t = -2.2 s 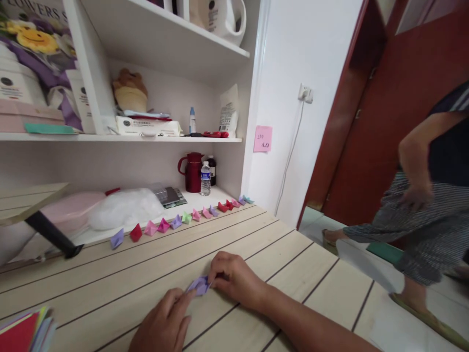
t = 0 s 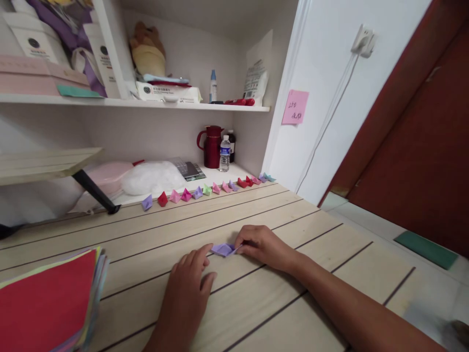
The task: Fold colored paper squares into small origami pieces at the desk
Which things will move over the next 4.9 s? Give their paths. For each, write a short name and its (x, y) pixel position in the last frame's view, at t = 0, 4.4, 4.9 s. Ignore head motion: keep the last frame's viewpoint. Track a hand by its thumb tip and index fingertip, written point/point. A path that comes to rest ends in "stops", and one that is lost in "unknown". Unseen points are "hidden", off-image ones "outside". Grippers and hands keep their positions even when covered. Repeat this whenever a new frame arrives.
purple origami boat: (224, 250) (268, 190) (268, 190)
red paper square: (45, 301) (45, 301) (40, 322)
left hand: (205, 273)/(212, 248) (219, 275)/(221, 254) unknown
right hand: (237, 250)/(235, 253) (82, 321)/(42, 301) outside

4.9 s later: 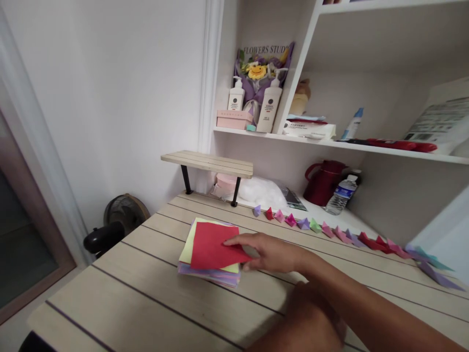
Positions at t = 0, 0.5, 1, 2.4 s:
red paper square: (217, 245) (259, 206) (387, 253) outside
right hand: (244, 273)/(224, 246) (277, 207)/(269, 213) (433, 272)/(397, 266) outside

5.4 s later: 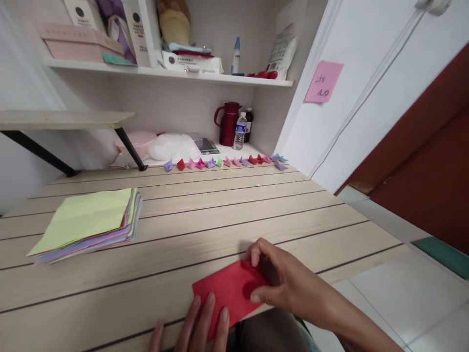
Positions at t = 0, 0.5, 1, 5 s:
red paper square: (230, 292) (241, 244) (248, 300) (229, 270)
right hand: (255, 292)/(253, 266) (266, 255)/(255, 257) (276, 339)/(267, 328) (210, 267)/(206, 263)

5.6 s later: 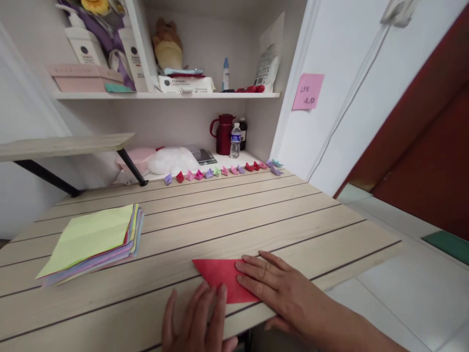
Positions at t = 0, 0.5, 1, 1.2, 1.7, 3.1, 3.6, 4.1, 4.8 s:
red paper square: (229, 279) (236, 293) (229, 291) (230, 290) (229, 289) hidden (231, 305) (204, 288) (214, 203)
left hand: (233, 322)/(227, 289) (226, 334)/(229, 303) (228, 337)/(229, 302) (234, 340)/(230, 304) (225, 337)/(226, 303) unknown
right hand: (266, 345)/(237, 284) (264, 329)/(245, 299) (243, 297)/(246, 290) (241, 288)/(248, 287) (238, 282)/(250, 278) (277, 268)/(264, 256) outside/(219, 290) (240, 266)/(234, 277) (210, 199)/(219, 204)

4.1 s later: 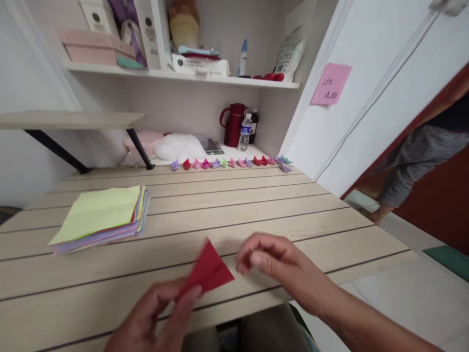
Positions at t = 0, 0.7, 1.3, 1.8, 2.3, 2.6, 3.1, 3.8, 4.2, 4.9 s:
red paper square: (208, 272) (220, 192) (219, 191) (219, 189) (221, 194) (222, 196) (214, 192) stops
left hand: (195, 285)/(189, 282) (215, 188)/(214, 196) (208, 189)/(209, 198) (209, 190)/(207, 202) (212, 191)/(208, 203) (217, 191)/(218, 196) (210, 193)/(211, 193) (211, 190)/(216, 188) (213, 189)/(218, 185) (212, 188)/(216, 191)
right hand: (248, 254)/(239, 264) (218, 187)/(226, 193) (223, 179)/(223, 194) (232, 172)/(222, 172) (232, 173)/(224, 171) (229, 180)/(225, 169) (223, 192)/(220, 171) (219, 202)/(215, 175) (220, 202)/(215, 176) (222, 198)/(217, 174)

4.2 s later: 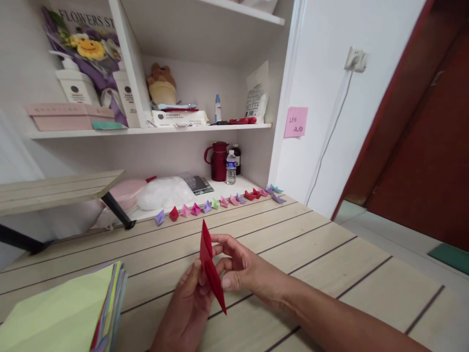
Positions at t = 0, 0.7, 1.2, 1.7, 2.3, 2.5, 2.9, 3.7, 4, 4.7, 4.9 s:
red paper square: (210, 264) (210, 264) (210, 265) (218, 273) (225, 276) (223, 276) (223, 275) (222, 273) (235, 274) (233, 267) (231, 270)
left hand: (210, 261)/(214, 248) (208, 259)/(213, 259) (207, 261)/(211, 257) (209, 260)/(217, 259) (213, 265)/(216, 271) (214, 264)/(219, 265) (215, 263)/(216, 271) (215, 263)/(215, 267) (221, 265)/(218, 280) (217, 263)/(221, 276) (219, 266)/(220, 281)
right hand: (223, 293)/(210, 242) (224, 286)/(212, 240) (225, 289)/(211, 242) (224, 278)/(213, 239) (227, 261)/(218, 233) (227, 260)/(217, 235) (228, 260)/(219, 231) (227, 265)/(218, 231) (227, 267)/(219, 230) (219, 267)/(227, 261) (217, 271)/(222, 261)

